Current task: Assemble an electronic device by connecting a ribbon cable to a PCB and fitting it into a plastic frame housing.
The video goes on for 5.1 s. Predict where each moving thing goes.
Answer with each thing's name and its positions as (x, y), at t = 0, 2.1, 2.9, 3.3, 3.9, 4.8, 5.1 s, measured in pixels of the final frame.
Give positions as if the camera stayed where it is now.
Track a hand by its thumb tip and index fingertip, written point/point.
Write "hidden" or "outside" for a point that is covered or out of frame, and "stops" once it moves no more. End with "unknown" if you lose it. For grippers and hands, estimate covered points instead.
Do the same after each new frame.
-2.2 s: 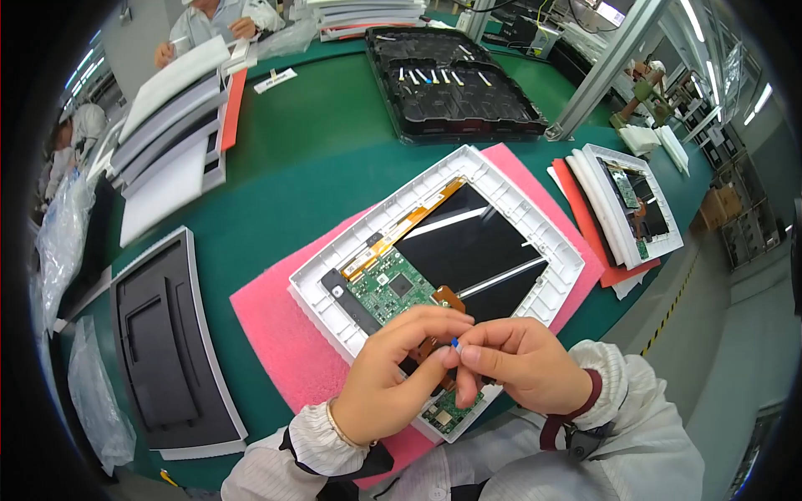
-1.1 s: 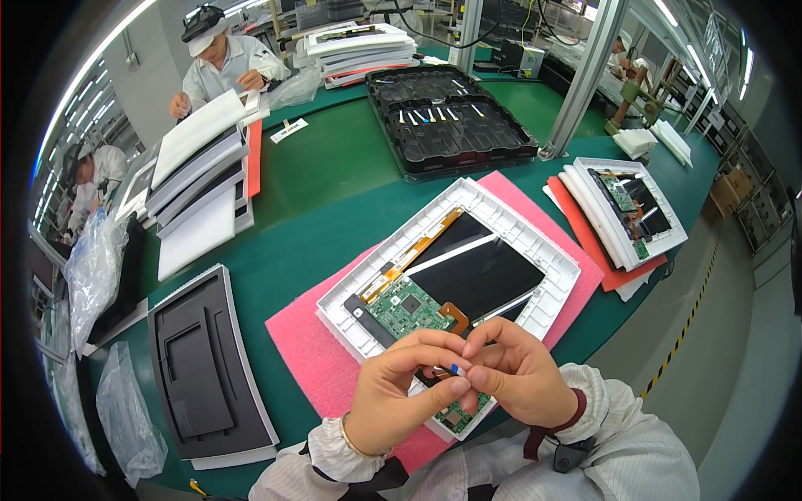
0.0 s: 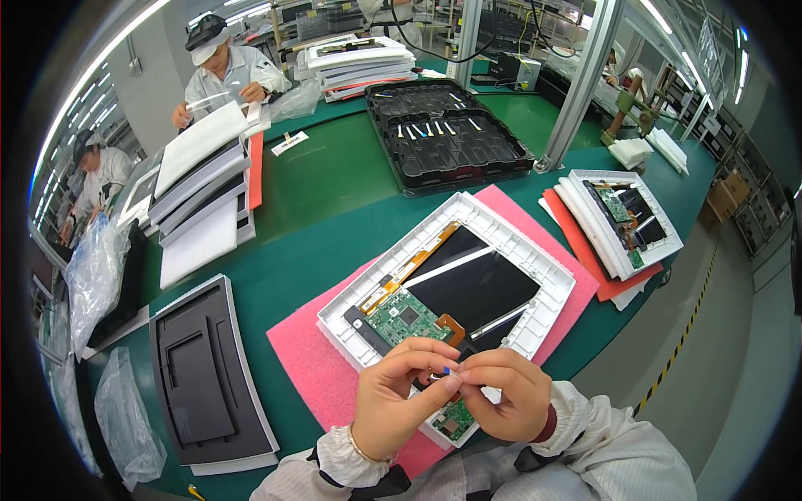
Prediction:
white ribbon cable with blue tips: (451, 372) (467, 344) (459, 353) stops
left hand: (457, 384)/(455, 366) (437, 356)/(431, 328) (426, 369)/(431, 337) stops
right hand: (458, 384)/(462, 373) (482, 353)/(475, 343) (472, 363)/(463, 347) stops

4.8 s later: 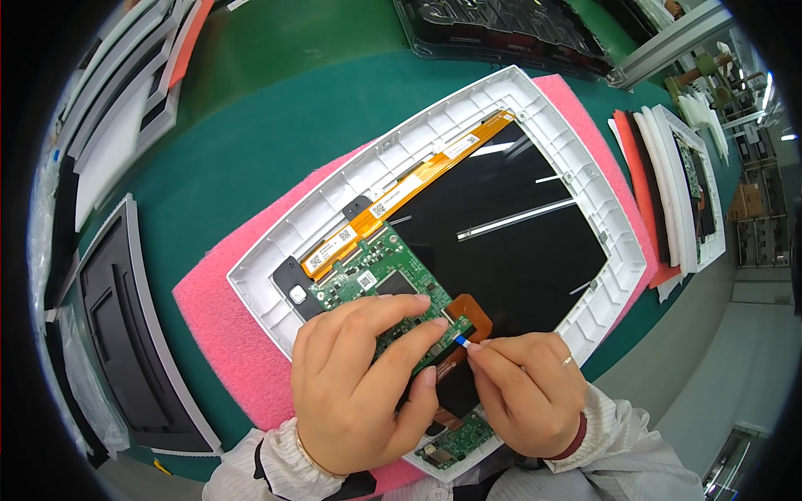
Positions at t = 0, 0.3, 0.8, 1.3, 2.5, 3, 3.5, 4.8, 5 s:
white ribbon cable with blue tips: (469, 344) (468, 342) (466, 340) (469, 341) (461, 337) (463, 336) hidden (478, 358) (478, 358)
right hand: (485, 366)/(482, 344) (483, 363)/(480, 345) (477, 359)/(478, 338) (476, 349)/(477, 329) (474, 348)/(471, 331) (474, 345)/(472, 330) (479, 338)/(475, 331) (590, 324)/(601, 322) (585, 325)/(594, 322)

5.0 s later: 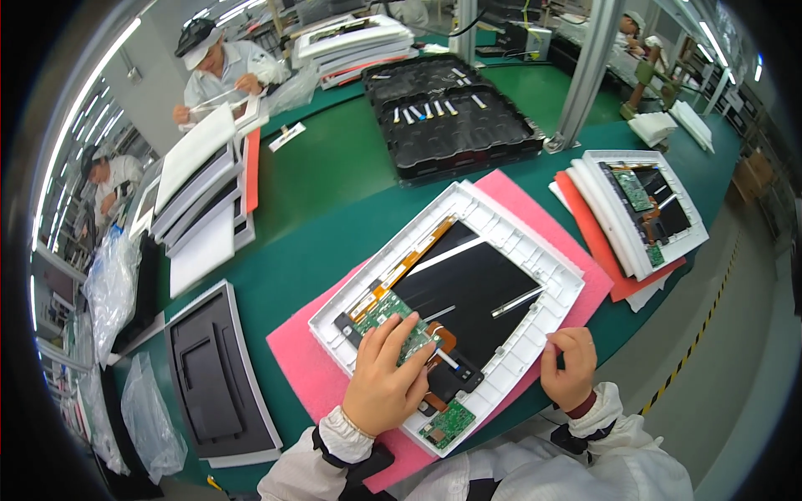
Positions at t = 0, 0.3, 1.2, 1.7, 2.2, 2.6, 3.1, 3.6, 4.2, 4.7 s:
left hand: (422, 372)/(432, 347) (422, 367)/(430, 344) outside (351, 480)/(348, 479) (375, 476)/(372, 476) (391, 478)/(389, 477) (388, 483)/(388, 481) (373, 490)/(374, 488) outside outside
right hand: (552, 342)/(553, 336) (548, 342)/(550, 336) (550, 353)/(547, 346) (556, 391)/(546, 384) (575, 388)/(571, 375) (620, 380)/(603, 359) (618, 387)/(602, 363) (612, 385)/(595, 364) (583, 380)/(566, 370) (490, 456)/(475, 465)

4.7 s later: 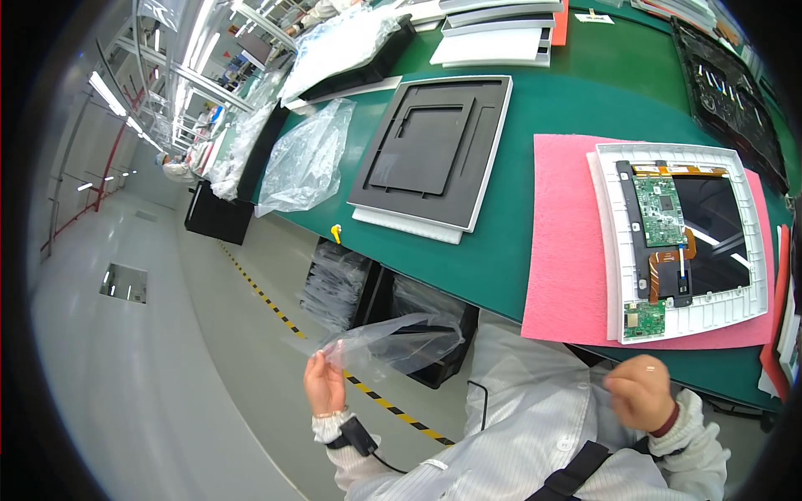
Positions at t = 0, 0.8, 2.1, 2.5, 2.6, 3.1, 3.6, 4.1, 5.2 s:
black plastic back cover: (399, 338) (435, 420) (537, 298) (669, 180) (682, 190) (717, 222) (717, 208) (795, 251) (735, 251)
clear plastic bag: (388, 343) (407, 441) (338, 270) (239, 184) (300, 161) (316, 151) (309, 155) stops
left hand: (316, 354)/(322, 350) (297, 437)/(311, 427) (274, 288)/(290, 292) (273, 240)/(278, 242) (315, 212)/(316, 222) (301, 201)/(302, 192) (296, 199)/(287, 180) (568, 314)/(598, 262) unknown
right hand: (614, 391)/(607, 387) (490, 420)/(501, 393) (681, 334)/(676, 316) (728, 388)/(743, 374) unknown

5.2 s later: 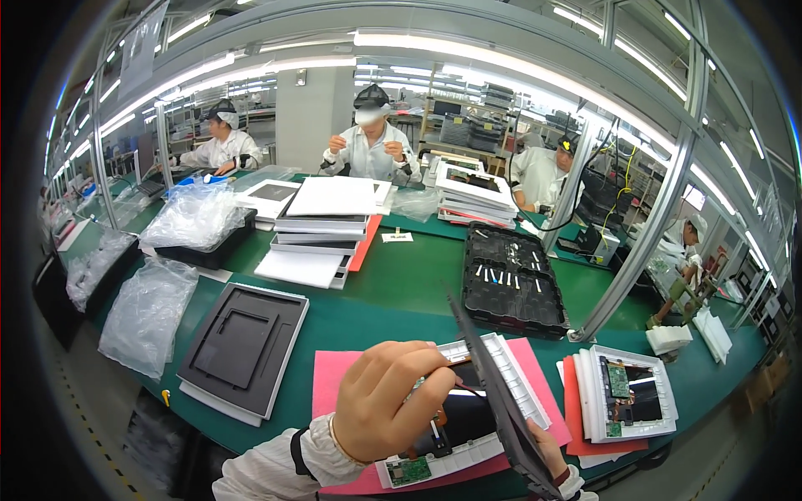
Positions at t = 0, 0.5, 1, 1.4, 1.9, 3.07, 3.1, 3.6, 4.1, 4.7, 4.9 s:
black plastic back cover: (501, 401) (476, 381) (451, 397) (449, 388) (448, 396) (443, 382) (443, 382) (434, 383) (435, 387) (455, 387) (459, 389)
left hand: (440, 383)/(446, 368) (376, 413)/(379, 408) (371, 446)/(375, 441) (367, 464)/(373, 451) (343, 414)/(346, 404) (355, 408)/(351, 394) (358, 416)/(357, 403) (362, 410)/(353, 397) (361, 414)/(362, 394) (367, 445)/(376, 423) (372, 450)/(376, 426)
right hand: (533, 418)/(504, 424) (569, 369)/(544, 373) (533, 364)/(516, 376) (529, 363)/(510, 374) (530, 370)/(508, 380) (526, 373)/(501, 383) (526, 373)/(501, 383) (522, 374)/(498, 382) (523, 373)/(499, 382) (535, 358)/(517, 372) (537, 354)/(519, 367)

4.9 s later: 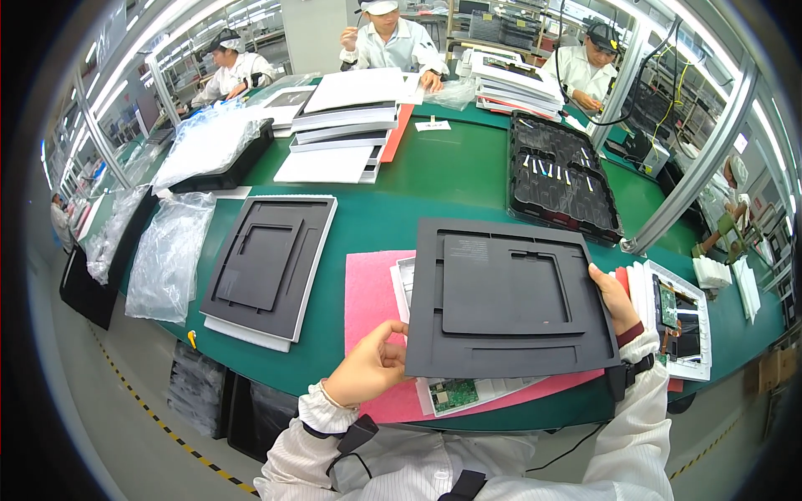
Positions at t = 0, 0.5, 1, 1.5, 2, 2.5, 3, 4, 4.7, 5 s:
left hand: (412, 370)/(418, 340) (419, 363)/(417, 357) (407, 375)/(409, 375) (437, 374)/(434, 376) (435, 369)/(435, 373) (418, 371)/(421, 366) (396, 384)/(399, 368) (419, 400)/(413, 380) (427, 413)/(413, 375) (426, 414)/(414, 377)
right hand: (592, 262)/(572, 275) (598, 260)/(579, 274) (588, 258)/(573, 274) (575, 265)/(588, 270) (451, 377)/(448, 372) (438, 378)/(434, 367) (435, 388)/(431, 380) (435, 387)/(428, 383) (440, 383)/(444, 377) (442, 382)/(448, 374)

